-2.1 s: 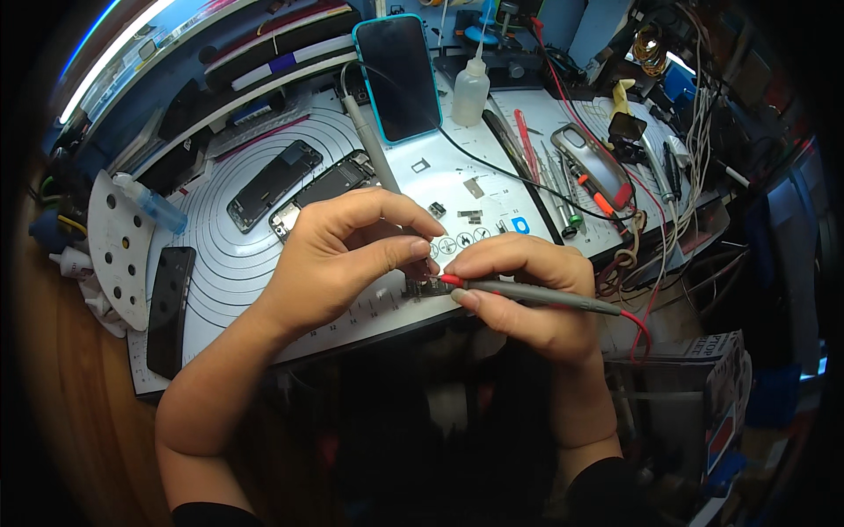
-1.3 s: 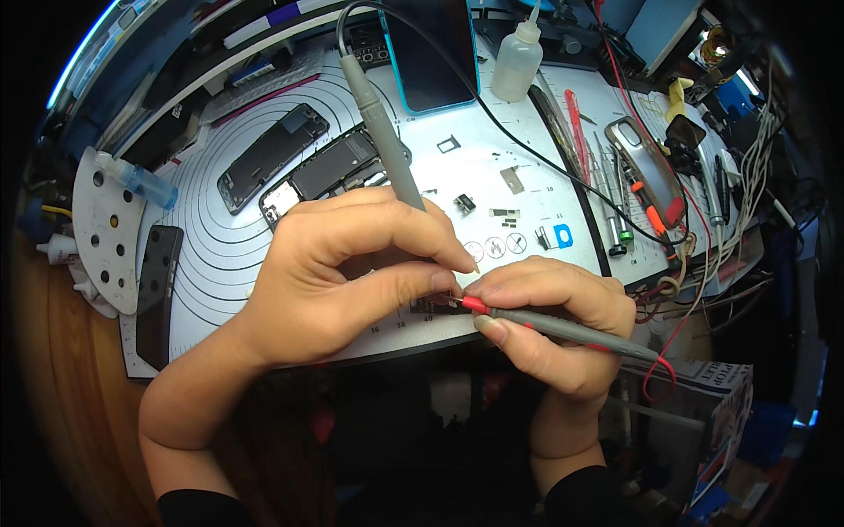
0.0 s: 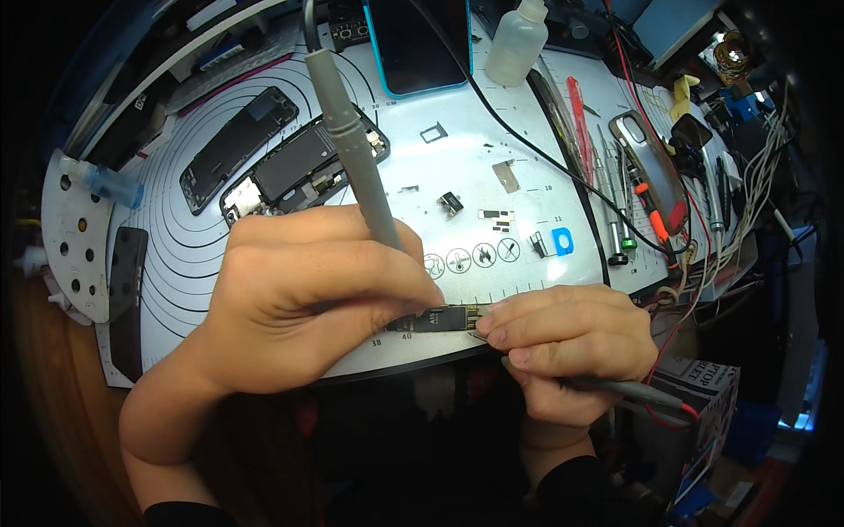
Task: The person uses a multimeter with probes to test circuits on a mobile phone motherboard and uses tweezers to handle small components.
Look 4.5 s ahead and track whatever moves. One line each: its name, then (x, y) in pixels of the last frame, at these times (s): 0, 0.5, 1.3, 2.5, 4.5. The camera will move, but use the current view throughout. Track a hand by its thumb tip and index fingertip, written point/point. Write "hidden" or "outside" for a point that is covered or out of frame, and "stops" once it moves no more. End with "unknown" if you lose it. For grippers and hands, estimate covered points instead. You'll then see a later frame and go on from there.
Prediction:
gray multimeter probe with red tip and lead: (589, 382) (588, 382) (588, 382) (588, 382) (584, 356)
right hand: (509, 358)/(523, 355) (501, 356)/(522, 356) (497, 358)/(521, 356) (498, 353)/(521, 359) (508, 346)/(514, 332)

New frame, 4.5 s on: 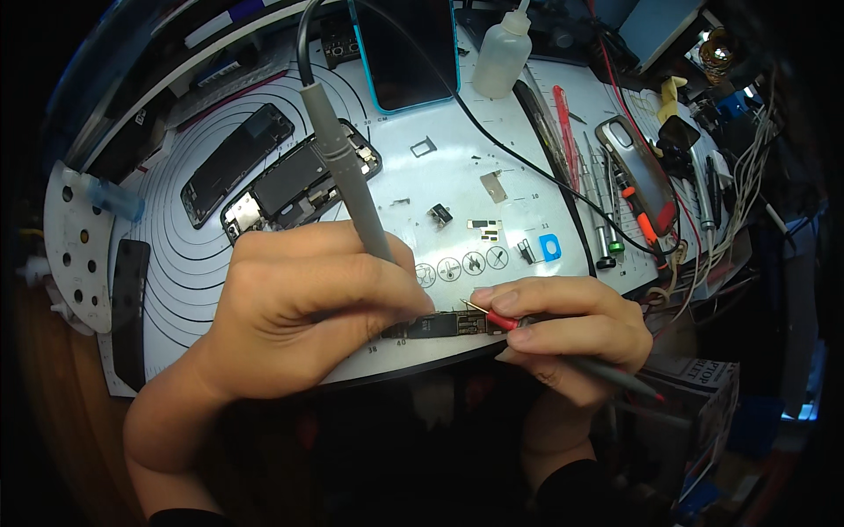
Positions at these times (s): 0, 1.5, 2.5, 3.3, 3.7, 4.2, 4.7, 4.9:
gray multimeter probe with red tip and lead: (575, 357) (574, 384) (579, 384) stops
right hand: (501, 350)/(506, 336) (489, 356)/(517, 357) stops

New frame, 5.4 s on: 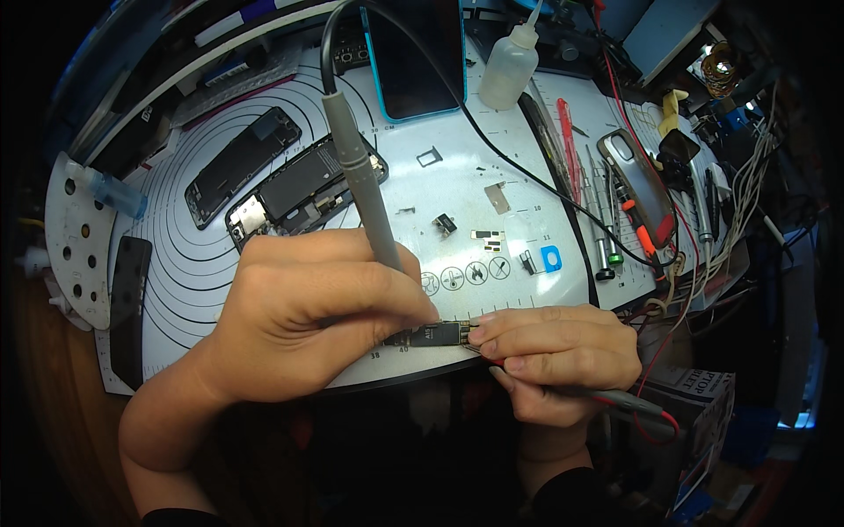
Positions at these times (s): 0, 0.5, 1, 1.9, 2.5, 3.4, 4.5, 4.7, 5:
gray multimeter probe with red tip and lead: (578, 393) (577, 391) (576, 391) (576, 391) (577, 391) (577, 391) (583, 394) (552, 379) (546, 376)
gray multimeter probe with black lead: (371, 207) (365, 210) (359, 209) (362, 209) (369, 210) (371, 211) (391, 210) (398, 210) (396, 204)
left hand: (404, 325)/(426, 312) (402, 321)/(423, 313) (401, 323)/(420, 312) (399, 321)/(421, 312) (399, 318)/(424, 312) (401, 321)/(426, 311) (409, 350)/(435, 303) (407, 346)/(439, 300) (411, 340)/(450, 296)
right hand: (493, 359)/(515, 366) (491, 363)/(514, 365) (492, 362)/(511, 365) (488, 360)/(512, 365) (490, 359)/(510, 366) (490, 358)/(513, 367) (518, 374)/(523, 358) (493, 351)/(497, 329) (492, 340)/(497, 317)

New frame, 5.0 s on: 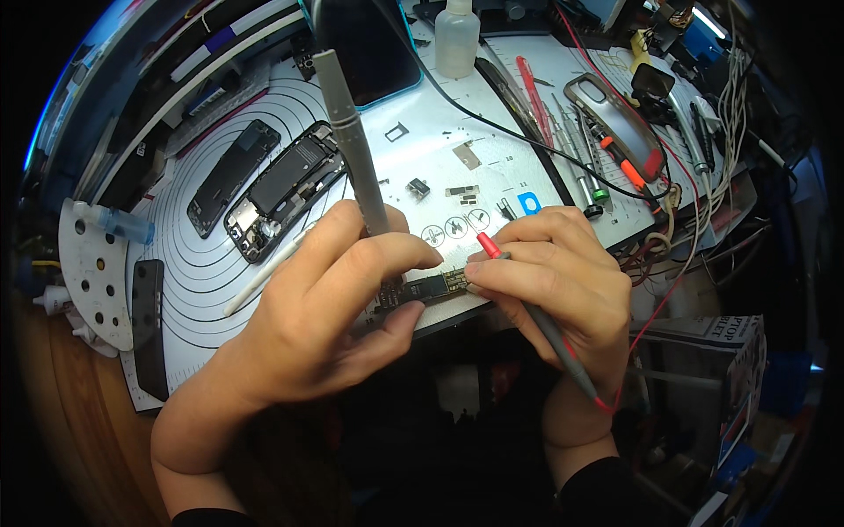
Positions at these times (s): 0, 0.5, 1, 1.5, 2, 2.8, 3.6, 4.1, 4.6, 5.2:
gray multimeter probe with red tip and lead: (543, 323) (575, 298) (552, 328) (559, 345) stops
gray multimeter probe with black lead: (364, 178) (348, 171) (340, 173) (349, 197) (341, 183) (350, 186) (357, 180) stops
left hand: (404, 306)/(426, 251) (398, 310)/(407, 241) (396, 315)/(406, 244) (407, 325)/(423, 259) (408, 325)/(420, 240) (364, 288)/(402, 255) (370, 289)/(407, 260) (370, 290)/(408, 263) unknown
right hand: (484, 295)/(479, 267) (513, 326)/(513, 268) (483, 331)/(501, 311) (501, 349)/(497, 324) (493, 343)/(498, 328) stops

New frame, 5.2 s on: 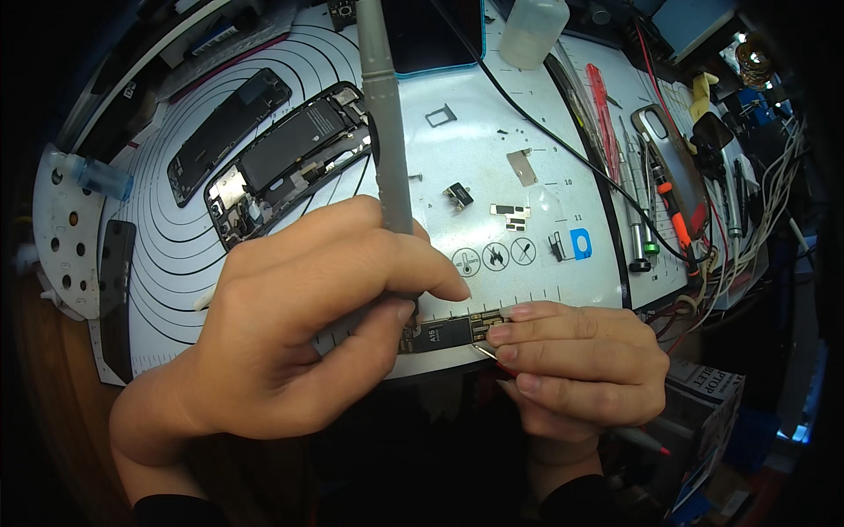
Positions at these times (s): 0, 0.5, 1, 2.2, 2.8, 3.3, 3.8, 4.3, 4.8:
gray multimeter probe with black lead: (390, 165) (391, 167) (389, 168) (344, 244) (353, 234) (349, 232) (355, 232) (365, 224) (368, 221)
left hand: (377, 315)/(433, 295) (379, 315)/(436, 294) (377, 315)/(433, 295) (401, 350)/(462, 339) (405, 350)/(466, 337) (412, 352)/(463, 336) (412, 352)/(463, 336) (419, 351)/(471, 335) (425, 353)/(473, 336)

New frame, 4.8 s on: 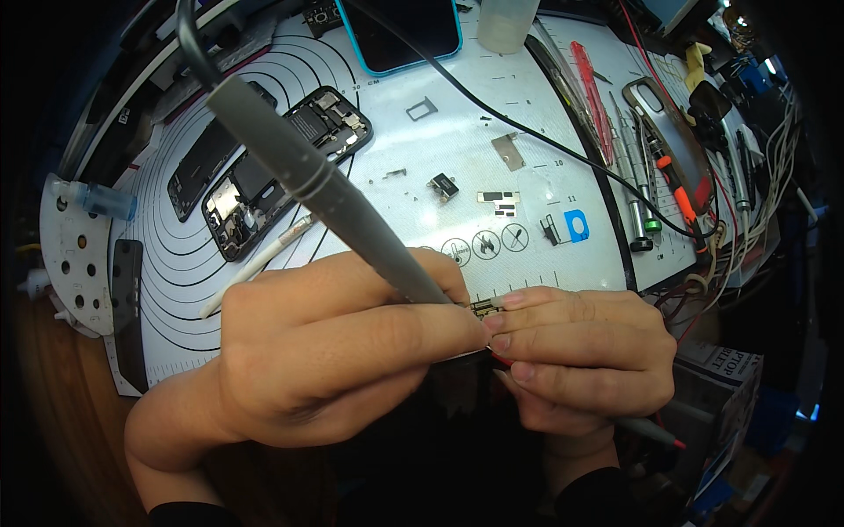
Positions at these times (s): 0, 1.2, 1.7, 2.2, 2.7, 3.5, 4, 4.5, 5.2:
gray multimeter probe with red tip and lead: (589, 408) (587, 408) (588, 409) (589, 409) (596, 406) hidden (632, 416) hidden hidden
gray multimeter probe with black lead: (353, 220) (356, 217) (356, 211) (357, 208) (354, 209) hidden (631, 394) hidden hidden
phone motherboard: (481, 310) (481, 310) (481, 310) (481, 310) (481, 310) (469, 283) (463, 270) (466, 231) (376, 155)
left hand: (421, 348)/(465, 328) (413, 344)/(462, 324) (404, 342)/(460, 318) (406, 341)/(462, 317) (391, 332)/(455, 314) (496, 458)/(573, 486) (426, 302)/(451, 264) (407, 246)/(441, 218) (404, 190)/(410, 112)

